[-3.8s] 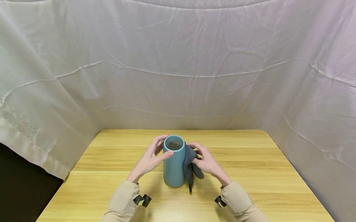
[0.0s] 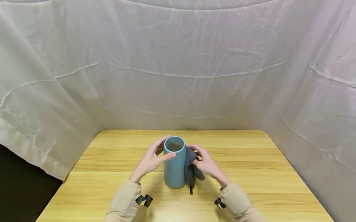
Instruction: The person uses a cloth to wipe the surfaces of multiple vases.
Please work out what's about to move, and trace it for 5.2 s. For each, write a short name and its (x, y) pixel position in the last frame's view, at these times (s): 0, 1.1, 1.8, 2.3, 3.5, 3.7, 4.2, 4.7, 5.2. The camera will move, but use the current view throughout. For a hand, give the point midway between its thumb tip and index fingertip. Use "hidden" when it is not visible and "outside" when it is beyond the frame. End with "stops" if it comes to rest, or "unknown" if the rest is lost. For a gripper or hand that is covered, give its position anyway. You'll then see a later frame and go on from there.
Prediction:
dark gray cloth: (191, 165) (191, 156) (192, 165) (191, 164) (190, 162) (190, 164) (190, 165) (188, 155) (189, 155)
right hand: (189, 153) (187, 147) (190, 152) (188, 151) (188, 151) (188, 153) (188, 153) (186, 145) (186, 146)

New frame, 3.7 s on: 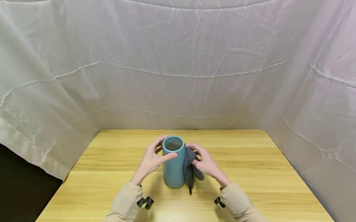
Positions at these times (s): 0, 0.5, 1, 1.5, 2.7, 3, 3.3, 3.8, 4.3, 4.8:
dark gray cloth: (190, 164) (190, 165) (189, 155) (189, 155) (189, 160) (188, 155) (188, 155) (189, 165) (193, 163) (215, 157)
right hand: (189, 152) (188, 152) (186, 144) (186, 145) (186, 148) (186, 145) (186, 145) (189, 152) (194, 152) (209, 151)

